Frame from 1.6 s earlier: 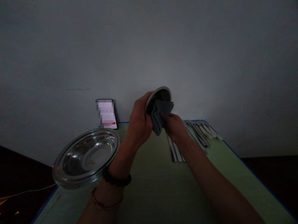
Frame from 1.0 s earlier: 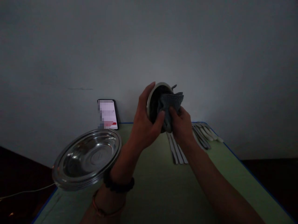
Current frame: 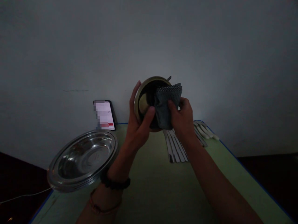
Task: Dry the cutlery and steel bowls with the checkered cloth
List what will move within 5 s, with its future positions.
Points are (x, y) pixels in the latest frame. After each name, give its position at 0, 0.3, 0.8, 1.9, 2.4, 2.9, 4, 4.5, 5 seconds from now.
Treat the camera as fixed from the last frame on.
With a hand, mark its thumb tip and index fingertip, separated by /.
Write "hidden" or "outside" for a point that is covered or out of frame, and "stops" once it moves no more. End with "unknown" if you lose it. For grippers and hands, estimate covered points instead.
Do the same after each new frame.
grey checkered cloth: (167, 105) (165, 105) (165, 105) (165, 109) (164, 109) (166, 108) (162, 105) (155, 109) (171, 105)
small steel bowl: (153, 103) (152, 114) (154, 115) (152, 113) (151, 115) (153, 112) (145, 109) (149, 116) (145, 107)
left hand: (156, 109)/(140, 81) (148, 109)/(146, 87) (140, 105)/(135, 82) (144, 105)/(140, 91) (149, 113)/(145, 91) (145, 107)/(139, 87) (135, 101)/(145, 100) (126, 102)/(155, 106) (143, 106)/(135, 90)
right hand: (170, 99)/(174, 100) (169, 100)/(170, 99) (169, 100)/(171, 100) (168, 104)/(171, 105) (167, 104)/(170, 103) (170, 103)/(171, 103) (171, 101)/(167, 94) (164, 103)/(158, 101) (179, 96)/(168, 97)

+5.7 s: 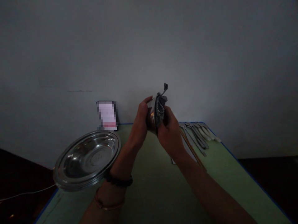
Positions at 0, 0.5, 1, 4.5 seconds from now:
grey checkered cloth: (160, 110) (147, 113) (154, 111) (138, 121)
small steel bowl: (154, 116) (143, 111) (148, 113) hidden
left hand: (143, 102)/(153, 97) (130, 102)/(139, 97) (136, 101)/(146, 97) unknown
right hand: (155, 113)/(155, 108) (144, 122)/(146, 132) (158, 111)/(147, 104) (138, 133)/(132, 127)

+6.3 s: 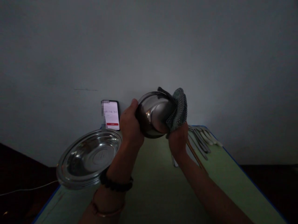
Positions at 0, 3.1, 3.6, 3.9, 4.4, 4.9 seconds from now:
grey checkered cloth: hidden (159, 114) (170, 110) (170, 110) (158, 112) hidden
small steel bowl: (155, 114) hidden (153, 121) (151, 117) (153, 118) (161, 124)

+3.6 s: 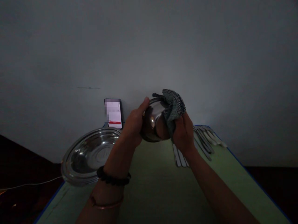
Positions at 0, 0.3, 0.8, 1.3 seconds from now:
grey checkered cloth: (174, 109) (173, 109) (161, 110) hidden
small steel bowl: (156, 119) (154, 116) (156, 116) (164, 123)
left hand: (149, 98)/(156, 109) (141, 100)/(154, 100) (146, 99)/(154, 101) (155, 101)/(151, 119)
right hand: (177, 112)/(167, 106) (175, 115)/(172, 98) (161, 121)/(157, 104) unknown

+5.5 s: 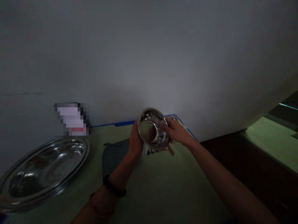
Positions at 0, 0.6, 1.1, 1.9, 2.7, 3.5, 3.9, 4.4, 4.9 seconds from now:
grey checkered cloth: (115, 158) (115, 158) (115, 158) (116, 162) (133, 127) (114, 130) (120, 125) (127, 114) (111, 126)
small steel bowl: (154, 129) (189, 140) (190, 141) (190, 146) stops
medium steel bowl: (46, 169) (46, 169) (46, 169) (51, 177) (88, 153) (96, 132) (110, 130) (115, 134) (115, 156)
right hand: (160, 123)/(160, 127) (197, 135)/(200, 140) (177, 133)/(177, 128) (111, 182)/(107, 162) (130, 126)/(129, 127) (109, 130)/(112, 112) (112, 124)/(121, 116) (125, 115)/(126, 113) (110, 134)/(105, 114)

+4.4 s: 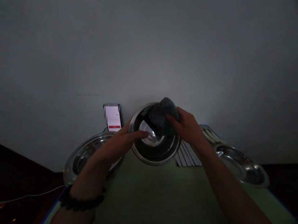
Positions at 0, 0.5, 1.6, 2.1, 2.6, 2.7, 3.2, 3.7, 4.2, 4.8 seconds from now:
grey checkered cloth: (163, 116) (150, 125) (164, 122) (164, 121) (161, 121) (166, 118) (154, 126) (172, 111) (165, 118) (167, 118)
medium steel bowl: (155, 134) (156, 157) (152, 134) (150, 150) (153, 108) (155, 112) (156, 135) (156, 109) (152, 133) (154, 135)
left hand: (144, 130)/(149, 118) (144, 141)/(153, 123) (152, 130)/(151, 114) (150, 137)/(153, 123) (146, 116)/(138, 105) (146, 118)/(140, 109) (149, 132)/(154, 123) (145, 116)/(148, 105) (150, 122)/(149, 111) (151, 121)/(150, 115)
right hand: (168, 116)/(166, 115) (154, 133)/(151, 114) (163, 121)/(162, 114) (160, 123)/(162, 118) (163, 118)/(163, 112) (165, 117)/(166, 110) (164, 130)/(153, 122) (173, 109)/(170, 110) (170, 119)/(165, 113) (165, 118)/(166, 115)

